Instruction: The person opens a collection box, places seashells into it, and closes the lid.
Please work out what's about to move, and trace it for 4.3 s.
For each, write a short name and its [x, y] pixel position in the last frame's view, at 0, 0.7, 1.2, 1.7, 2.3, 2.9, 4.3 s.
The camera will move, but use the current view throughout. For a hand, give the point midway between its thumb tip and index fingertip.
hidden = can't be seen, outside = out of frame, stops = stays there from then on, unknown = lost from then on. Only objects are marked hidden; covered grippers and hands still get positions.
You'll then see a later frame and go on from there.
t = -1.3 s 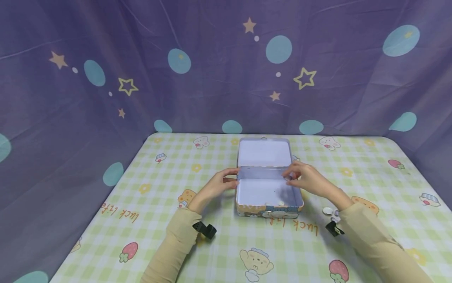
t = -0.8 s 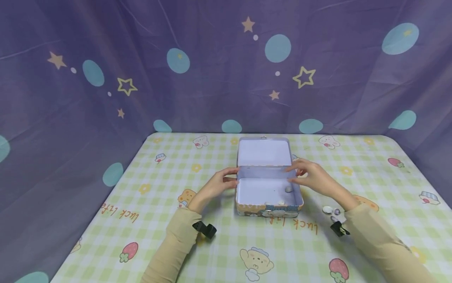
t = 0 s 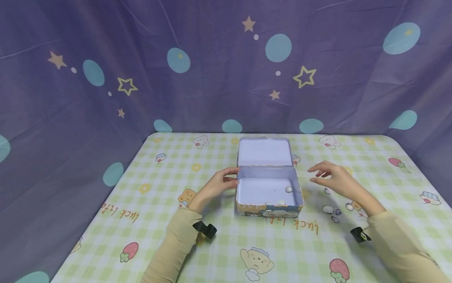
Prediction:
right hand: [304, 175] [321, 179] [330, 183] [331, 188] [330, 190] [330, 191] [329, 183]

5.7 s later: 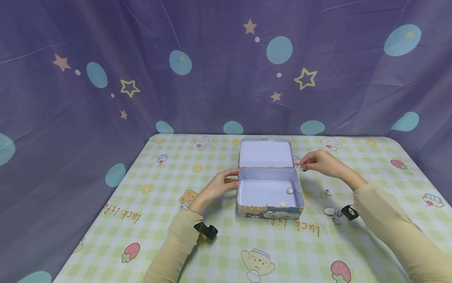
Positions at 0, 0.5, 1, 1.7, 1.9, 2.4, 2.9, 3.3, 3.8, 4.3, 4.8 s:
small purple-gray seashell: [304, 168] [292, 168] [283, 172] [276, 177] [281, 186] stops
right hand: [296, 166] [284, 166] [277, 169] [271, 174] [271, 173] [282, 170] [303, 172] [311, 175] [317, 181] [320, 186] [319, 192]

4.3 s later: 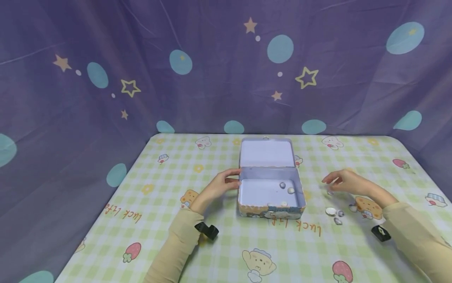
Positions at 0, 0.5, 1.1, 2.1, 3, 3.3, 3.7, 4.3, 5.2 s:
tiny gray seashell: [330, 192] [330, 192] [330, 193] [330, 193] [326, 190] [323, 186] [319, 180] [312, 173] [298, 165]
right hand: [321, 186] [321, 192] [322, 193] [322, 195] [319, 190] [318, 186] [312, 179] [306, 172] [292, 164]

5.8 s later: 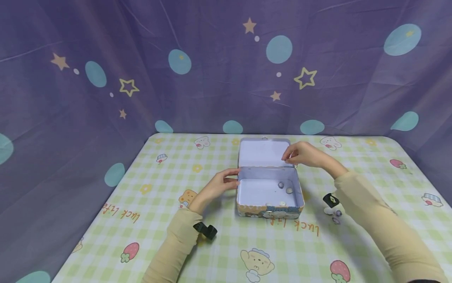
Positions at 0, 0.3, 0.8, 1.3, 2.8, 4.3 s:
tiny gray seashell: [285, 162] [280, 162] [273, 164] [268, 169] [262, 186] [262, 186]
right hand: [280, 161] [274, 161] [267, 164] [262, 169] [266, 171] [308, 189]

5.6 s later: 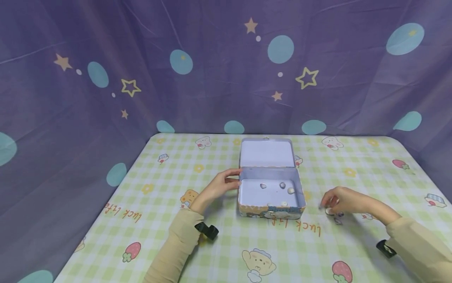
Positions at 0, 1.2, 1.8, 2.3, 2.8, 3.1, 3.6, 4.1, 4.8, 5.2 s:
larger white seashell: [330, 211] [329, 212] [329, 213] [327, 209] [326, 203] [324, 198] [321, 190] [315, 182] [302, 176] [295, 175]
right hand: [320, 212] [321, 214] [322, 214] [319, 209] [318, 202] [316, 196] [313, 188] [308, 179] [294, 174] [288, 173]

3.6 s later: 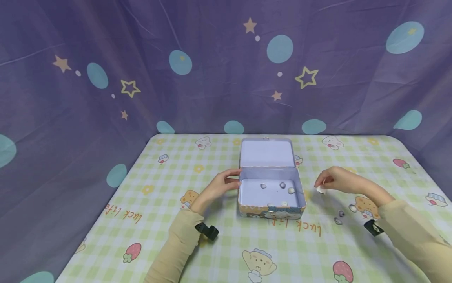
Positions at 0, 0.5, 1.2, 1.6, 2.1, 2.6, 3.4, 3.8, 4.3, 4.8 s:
larger white seashell: [321, 189] [315, 182] [302, 176] [295, 175] [288, 175] [283, 178] [278, 188] stops
right hand: [314, 188] [308, 179] [294, 174] [288, 173] [282, 173] [277, 176] [273, 179] [278, 175] [294, 175] [311, 178]

